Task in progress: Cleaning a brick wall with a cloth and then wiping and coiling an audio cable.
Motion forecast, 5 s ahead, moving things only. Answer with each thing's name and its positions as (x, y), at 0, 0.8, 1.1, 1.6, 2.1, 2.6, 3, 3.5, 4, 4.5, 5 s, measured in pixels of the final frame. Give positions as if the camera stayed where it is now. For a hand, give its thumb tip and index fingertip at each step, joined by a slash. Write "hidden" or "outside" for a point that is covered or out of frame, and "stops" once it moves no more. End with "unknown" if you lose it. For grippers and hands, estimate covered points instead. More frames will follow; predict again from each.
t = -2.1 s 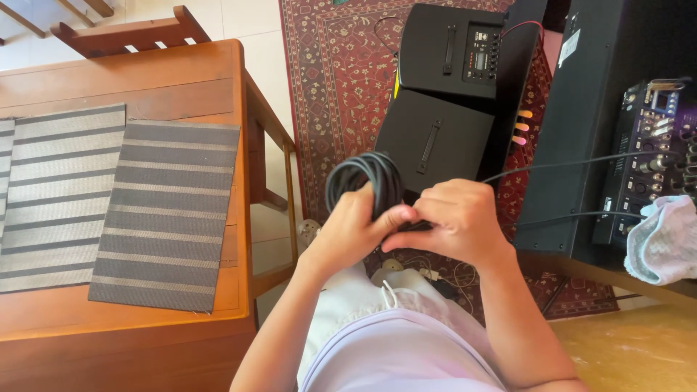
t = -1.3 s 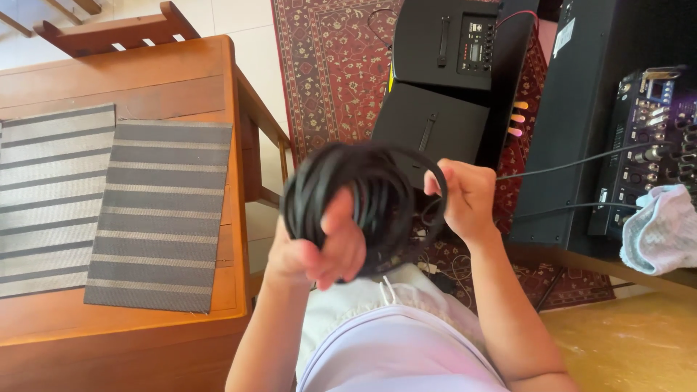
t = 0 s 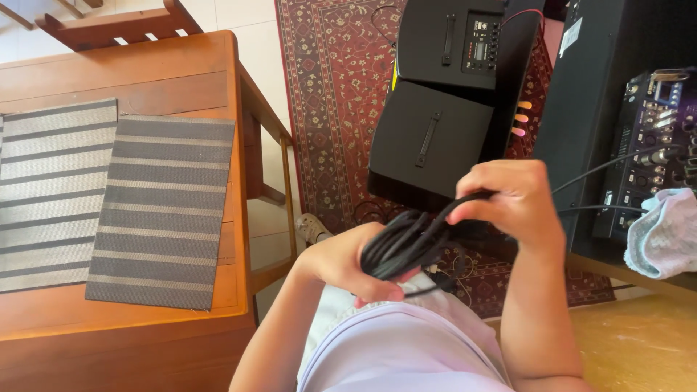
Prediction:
coiled black audio cable: (405, 244) (354, 161) (392, 159) (441, 207) (528, 218) (604, 169) (618, 144) (592, 161) (565, 144) (601, 176) (575, 200)
left hand: (392, 298)/(390, 281) (398, 171)/(381, 150) (458, 178)/(427, 174) (480, 189)/(464, 210) (531, 211)/(540, 208) (641, 146)/(640, 145) (684, 144)/(670, 139) (636, 185)/(632, 157) (543, 169)/(562, 152) (554, 167)/(595, 146) (633, 101)/(675, 62)
right hand: (450, 216)/(470, 194) (421, 212)/(428, 200) (439, 218)/(444, 204) (456, 216)/(481, 217) (616, 160)/(578, 175) (637, 161)/(638, 147) (617, 161)/(642, 142) (587, 186)/(583, 167) (577, 161)/(605, 156) (619, 169)/(645, 171) (606, 201)/(641, 192)

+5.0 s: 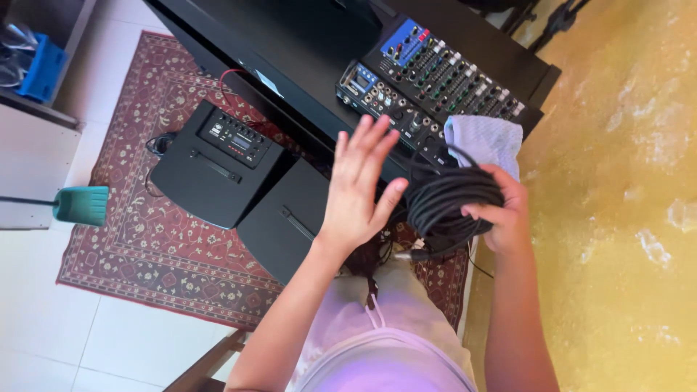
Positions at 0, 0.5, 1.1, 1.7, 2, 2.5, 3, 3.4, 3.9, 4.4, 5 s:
coiled black audio cable: (452, 205) (436, 140) (407, 115) (404, 105) (408, 110) stops
light blue cloth: (487, 142) (487, 142) (487, 142) (487, 142) (487, 142) (487, 142) (480, 130) (503, 171) (464, 240) (431, 268) (420, 292)
long uncoiled black cable: (437, 178) (437, 178) (437, 178) (437, 178) (437, 178) (440, 179) (443, 179) (436, 197) (408, 213) (417, 185) (417, 185)
left hand: (406, 181)/(388, 131) (455, 167)/(395, 113) (385, 97)/(379, 108) (378, 91)/(361, 102) (373, 98)/(350, 109) (465, 158)/(457, 137) (477, 165)/(467, 158) (457, 206)/(459, 220) (431, 222)/(420, 210) (402, 308)/(366, 272) (404, 343)/(406, 318)
right hand: (473, 203)/(478, 169) (437, 132)/(437, 110) (408, 92)/(407, 87) (421, 90)/(420, 74) (448, 80)/(443, 60) (464, 154)/(458, 122) (476, 163)/(472, 142) (545, 130)/(526, 116) (488, 231)/(456, 222) (493, 309)/(450, 263) (455, 326)/(457, 290)

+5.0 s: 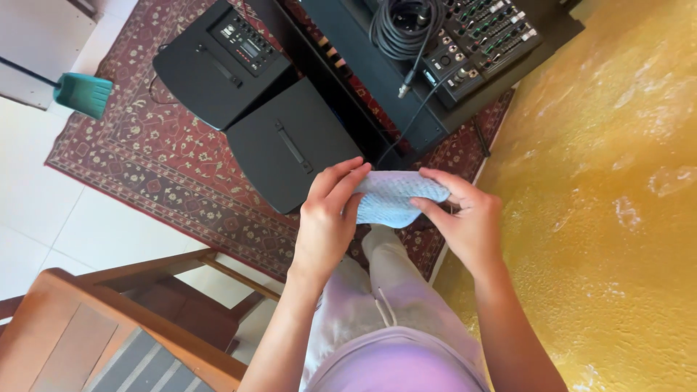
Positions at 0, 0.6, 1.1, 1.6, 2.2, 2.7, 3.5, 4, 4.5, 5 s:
light blue cloth: (394, 196) (529, 116) (566, 55) (507, 53) (449, 98) (423, 130) (408, 138) (350, 204) (358, 207) (336, 227)
long uncoiled black cable: (405, 128) (405, 128) (445, 109) (455, 115) (415, 161) (400, 172) (382, 154) (367, 129) (373, 115) (359, 106)
left hand: (362, 197)/(368, 164) (468, 120)/(452, 111) (468, 91)/(453, 89) (455, 115)/(459, 139) (421, 155)/(423, 171) (380, 188)/(374, 212) (345, 201)/(350, 223) (350, 218)/(356, 227) (342, 235)/(351, 251) (343, 260)/(353, 273)
right hand: (414, 200)/(424, 165) (532, 115)/(483, 118) (523, 106)/(518, 96) (536, 79)/(490, 70) (467, 95)/(431, 101) (455, 108)/(423, 104) (457, 91)/(410, 100) (366, 178)/(351, 177) (372, 165)/(349, 163) (356, 165)/(331, 160)

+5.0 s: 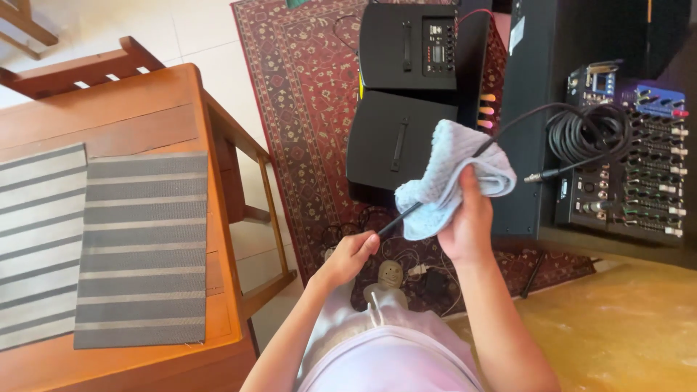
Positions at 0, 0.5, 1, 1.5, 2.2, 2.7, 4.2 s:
light blue cloth: (454, 176) (407, 186) (379, 192) (342, 223) (401, 169) (394, 184) (396, 195)
long uncoiled black cable: (481, 148) (402, 140) (360, 220) (357, 168) (417, 130) (414, 137) (415, 153)
left hand: (376, 235)/(370, 252) (355, 225)/(350, 249) (354, 253)/(346, 275) (290, 223)/(308, 238) (350, 239)/(350, 260) (355, 248)/(359, 264) (365, 243)/(368, 259)
right hand: (468, 171)/(449, 154) (419, 187)/(403, 173) (383, 174)/(378, 170) (357, 200)/(341, 198) (414, 159)/(396, 148) (397, 179)/(386, 168) (403, 200)/(395, 189)

